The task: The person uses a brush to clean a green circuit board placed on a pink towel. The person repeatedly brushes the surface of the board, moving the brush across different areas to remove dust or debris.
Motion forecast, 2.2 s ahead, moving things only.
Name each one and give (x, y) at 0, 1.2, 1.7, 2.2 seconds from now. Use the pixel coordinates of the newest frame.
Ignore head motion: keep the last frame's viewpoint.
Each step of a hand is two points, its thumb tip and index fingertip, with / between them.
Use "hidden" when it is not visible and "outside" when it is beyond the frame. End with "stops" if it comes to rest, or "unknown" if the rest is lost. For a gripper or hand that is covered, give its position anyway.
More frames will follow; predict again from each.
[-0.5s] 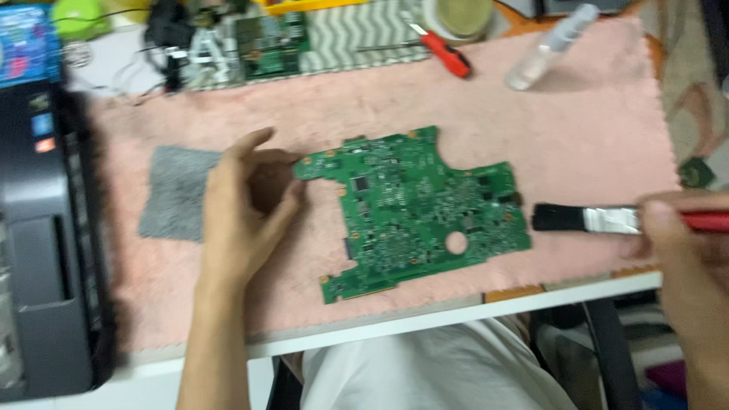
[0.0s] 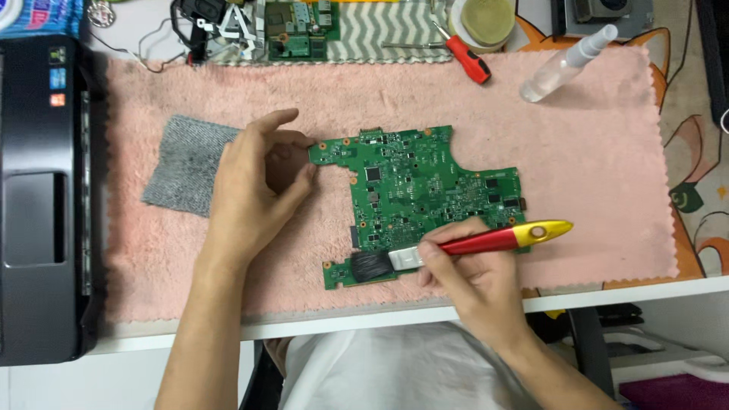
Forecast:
red and yellow paintbrush with black bristles: (461, 246) (469, 241) (671, 179) (608, 182)
left hand: (309, 170)/(294, 117) (306, 168)/(294, 116) (344, 167)/(346, 126) (379, 138)/(386, 124)
right hand: (424, 250)/(429, 247) (428, 246)/(427, 239) (642, 177)/(650, 159) (615, 194)/(610, 171)

